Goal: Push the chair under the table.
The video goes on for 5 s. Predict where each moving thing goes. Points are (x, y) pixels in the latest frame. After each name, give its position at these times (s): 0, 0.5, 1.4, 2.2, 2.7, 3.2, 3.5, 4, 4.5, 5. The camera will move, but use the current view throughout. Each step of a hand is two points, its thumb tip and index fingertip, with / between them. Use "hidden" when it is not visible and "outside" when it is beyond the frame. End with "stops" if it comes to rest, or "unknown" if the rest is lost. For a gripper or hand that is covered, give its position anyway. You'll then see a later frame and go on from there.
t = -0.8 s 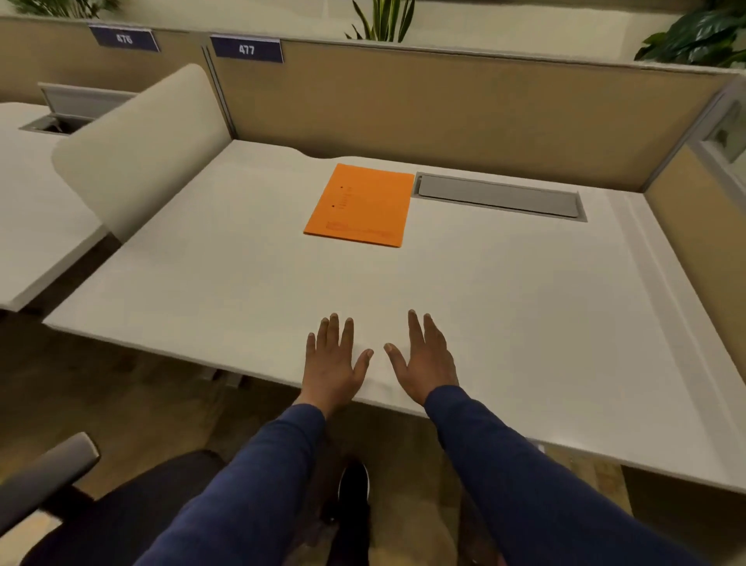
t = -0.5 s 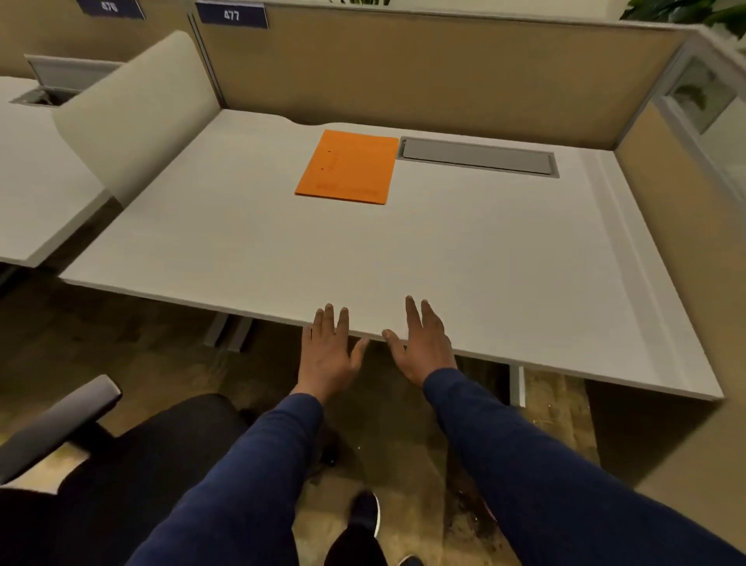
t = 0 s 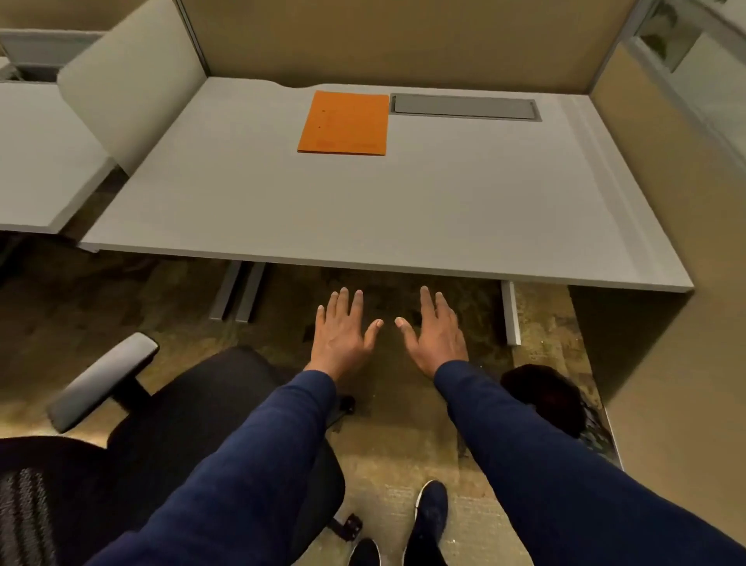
black mesh-back office chair: (163, 455) (163, 455) (163, 455) (163, 455) outside outside outside outside outside outside
left hand: (378, 318)/(357, 289) (349, 391)/(332, 351) outside/(262, 524) outside outside outside outside outside outside outside/(72, 522)
right hand: (400, 319)/(426, 288) (373, 400)/(411, 366) outside outside outside outside outside outside outside outside

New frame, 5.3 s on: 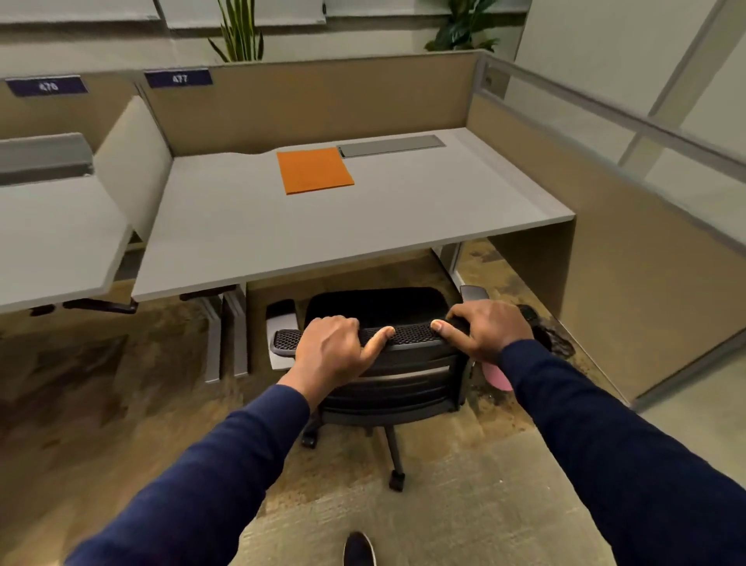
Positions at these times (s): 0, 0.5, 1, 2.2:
black mesh-back office chair: (390, 362) (377, 320) (368, 298) (365, 287)
left hand: (392, 327)/(348, 349) (370, 263)/(336, 288) (358, 232)/(328, 254) (346, 213)/(326, 228)
right hand: (435, 321)/(456, 327) (408, 260)/(428, 269) (392, 226)/(410, 237) (374, 207)/(382, 213)

